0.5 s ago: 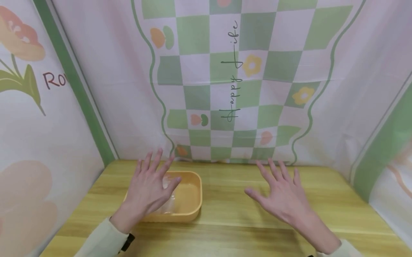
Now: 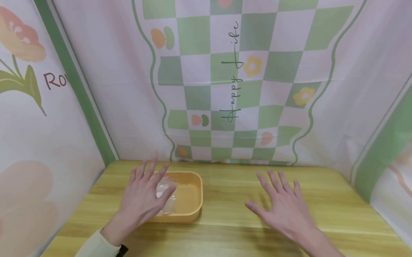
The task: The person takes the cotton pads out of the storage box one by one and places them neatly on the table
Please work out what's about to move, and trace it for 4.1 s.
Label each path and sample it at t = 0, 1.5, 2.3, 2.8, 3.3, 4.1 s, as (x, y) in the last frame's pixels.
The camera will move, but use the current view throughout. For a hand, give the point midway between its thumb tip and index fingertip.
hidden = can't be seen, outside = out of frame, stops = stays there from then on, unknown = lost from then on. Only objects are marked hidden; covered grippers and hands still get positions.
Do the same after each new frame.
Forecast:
orange plastic storage box: (173, 198) (165, 197) (165, 197) (171, 197) (177, 199) (186, 201)
left hand: (181, 175) (141, 196) (139, 198) (146, 199) (152, 200) (161, 202)
right hand: (261, 186) (264, 237) (262, 253) (264, 255) (262, 254) (254, 242)

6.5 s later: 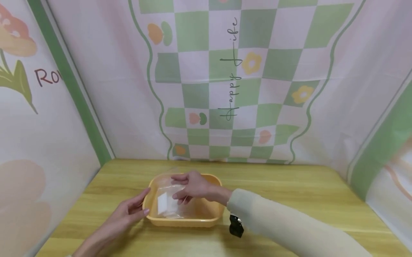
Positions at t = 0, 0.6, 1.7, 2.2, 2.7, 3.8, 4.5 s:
clear zip bag with cotton pad: (171, 195) (188, 179) (246, 183) (246, 189) (246, 190) (246, 191) (239, 188)
right hand: (180, 187) (200, 172) (255, 177) (256, 183) (256, 183) (256, 185) (257, 188)

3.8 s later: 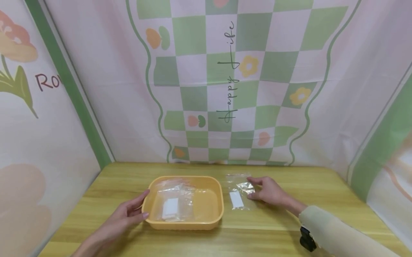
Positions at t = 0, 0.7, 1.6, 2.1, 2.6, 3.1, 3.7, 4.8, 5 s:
clear zip bag with cotton pad: (241, 192) (230, 184) stops
right hand: (255, 187) (256, 190) (215, 185) (193, 192) (189, 197) (188, 198) (186, 202) (188, 197) (185, 199)

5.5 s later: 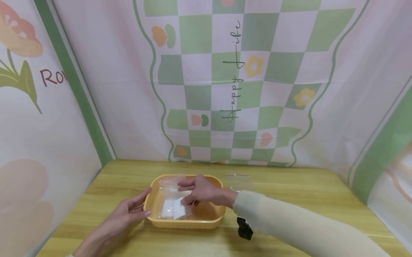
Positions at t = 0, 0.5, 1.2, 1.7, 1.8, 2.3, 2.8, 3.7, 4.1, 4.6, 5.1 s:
clear zip bag with cotton pad: (180, 197) (184, 191) (198, 184) (220, 186) (225, 188) (252, 206) (257, 229) (254, 237) stops
right hand: (188, 193) (192, 187) (207, 178) (232, 179) (236, 181) (265, 198) (271, 220) (267, 229) stops

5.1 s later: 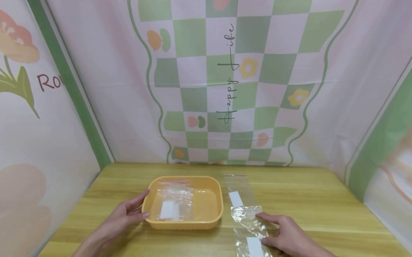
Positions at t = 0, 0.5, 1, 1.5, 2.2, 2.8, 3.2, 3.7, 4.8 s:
clear zip bag with cotton pad: (175, 202) (175, 202) (175, 202) (175, 202) (175, 202) (173, 201) (170, 203) (174, 200) (182, 185)
right hand: (267, 228) (266, 230) (256, 230) (226, 203) (197, 195) (189, 198) (180, 194) (177, 194) (194, 181)

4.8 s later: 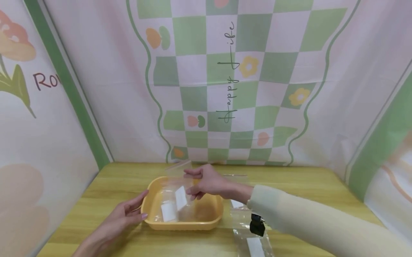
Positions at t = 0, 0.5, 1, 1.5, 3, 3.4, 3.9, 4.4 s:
clear zip bag with cotton pad: (182, 186) (201, 183) (227, 191) (255, 208) (281, 234) stops
right hand: (194, 181) (213, 177) (240, 185) (274, 200) (299, 228) (298, 229) (299, 229) (301, 232)

